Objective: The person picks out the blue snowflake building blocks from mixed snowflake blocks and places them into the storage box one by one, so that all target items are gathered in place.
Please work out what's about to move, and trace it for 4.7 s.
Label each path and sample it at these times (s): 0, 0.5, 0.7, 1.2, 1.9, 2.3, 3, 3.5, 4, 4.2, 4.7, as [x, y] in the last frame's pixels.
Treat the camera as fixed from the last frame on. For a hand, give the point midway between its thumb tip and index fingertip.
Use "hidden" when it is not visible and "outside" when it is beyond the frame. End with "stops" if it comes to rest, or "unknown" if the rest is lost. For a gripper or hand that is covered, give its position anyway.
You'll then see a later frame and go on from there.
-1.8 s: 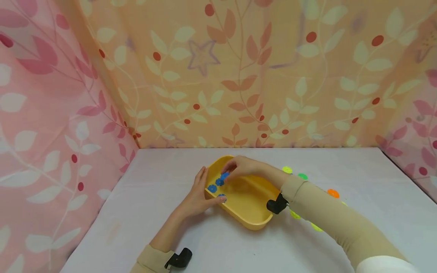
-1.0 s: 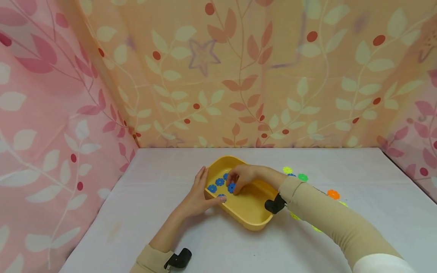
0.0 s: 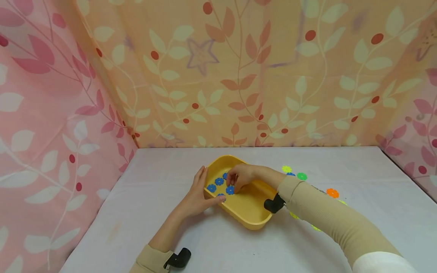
blue snowflake block: [302, 194] [302, 194] [302, 194] [302, 194] [302, 193] [302, 192] [301, 192] [301, 194] [300, 191] [291, 178] [240, 175]
right hand: [231, 190] [229, 182] [236, 175] [279, 173] [305, 194] [302, 195] [300, 191] [300, 195] [298, 193] [289, 181] [240, 176]

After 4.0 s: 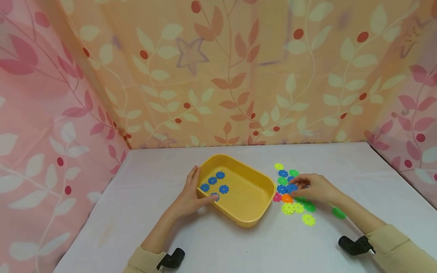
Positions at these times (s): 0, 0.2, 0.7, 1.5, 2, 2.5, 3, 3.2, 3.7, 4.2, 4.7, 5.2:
blue snowflake block: [292, 188] [283, 176] [232, 173] [233, 185] stops
right hand: [290, 190] [281, 178] [232, 175] [231, 187] [231, 185] [231, 184] [230, 181] [232, 174] [279, 176] [310, 189] stops

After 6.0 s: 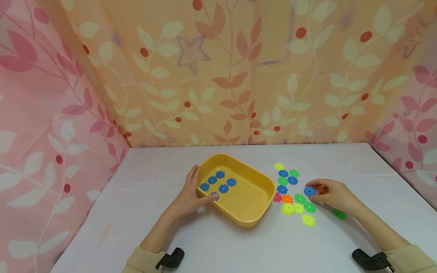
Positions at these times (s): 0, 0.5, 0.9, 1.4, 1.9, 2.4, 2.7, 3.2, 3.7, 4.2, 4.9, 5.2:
blue snowflake block: [309, 191] [306, 183] [261, 175] [228, 200] [227, 203] stops
right hand: [307, 194] [303, 186] [259, 177] [226, 203] [224, 207] [224, 207] [225, 204] [250, 177] [285, 177] [293, 182] stops

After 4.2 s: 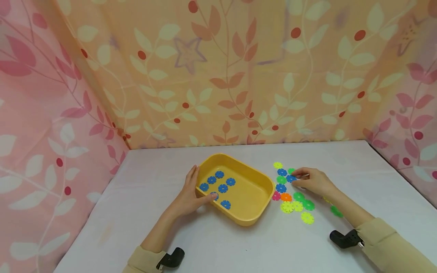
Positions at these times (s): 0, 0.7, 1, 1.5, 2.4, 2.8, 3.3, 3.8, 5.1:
blue snowflake block: [291, 178] [291, 179] [293, 179] [293, 180] [285, 174] [257, 173] [234, 193] [236, 194] [233, 197]
right hand: [291, 180] [290, 181] [290, 181] [291, 182] [283, 175] [256, 176] [233, 195] stops

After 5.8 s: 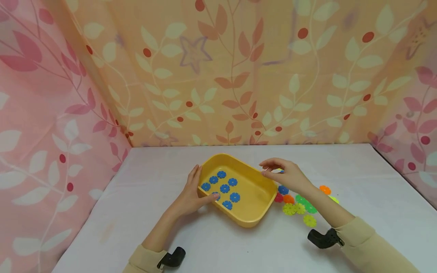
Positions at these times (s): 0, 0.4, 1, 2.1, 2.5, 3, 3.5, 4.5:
blue snowflake block: [283, 190] [283, 190] [283, 189] [285, 189] [284, 189] [284, 189] [282, 182] [243, 191]
right hand: [261, 171] [278, 177] [283, 190] [285, 192] [283, 189] [283, 188] [283, 179] [243, 190]

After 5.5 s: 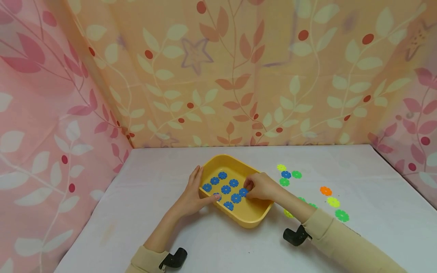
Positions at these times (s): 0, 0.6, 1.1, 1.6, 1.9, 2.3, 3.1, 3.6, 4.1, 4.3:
right hand: [245, 194] [246, 193] [248, 192] [252, 181] [275, 170] [287, 168] [286, 175] stops

